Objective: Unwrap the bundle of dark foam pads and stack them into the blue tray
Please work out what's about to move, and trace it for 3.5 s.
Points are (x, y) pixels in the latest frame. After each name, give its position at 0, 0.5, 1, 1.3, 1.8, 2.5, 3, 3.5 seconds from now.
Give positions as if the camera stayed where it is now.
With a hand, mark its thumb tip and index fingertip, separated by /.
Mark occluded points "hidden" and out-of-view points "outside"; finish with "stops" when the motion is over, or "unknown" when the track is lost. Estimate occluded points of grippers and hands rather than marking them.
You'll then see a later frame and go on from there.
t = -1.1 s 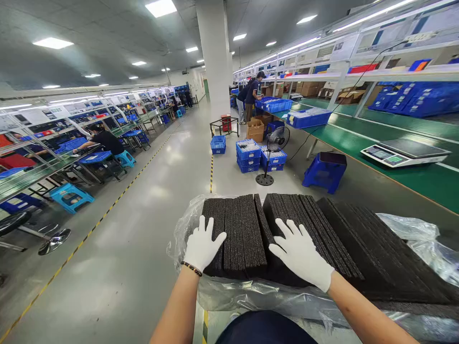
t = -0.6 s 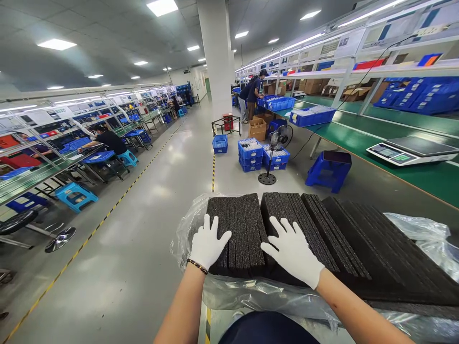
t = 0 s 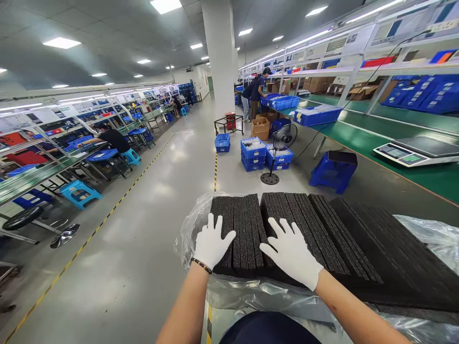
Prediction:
bundle of dark foam pads: (305, 238) (301, 236) (298, 236) (297, 236) (293, 234) (288, 234) (281, 234) (277, 233)
right hand: (262, 241)/(270, 245) (258, 240)/(265, 243) (263, 240)/(259, 234) (248, 241)/(258, 243) (245, 240)/(252, 244) (238, 240)/(247, 242) (252, 238)/(246, 227) (237, 240)/(246, 239)

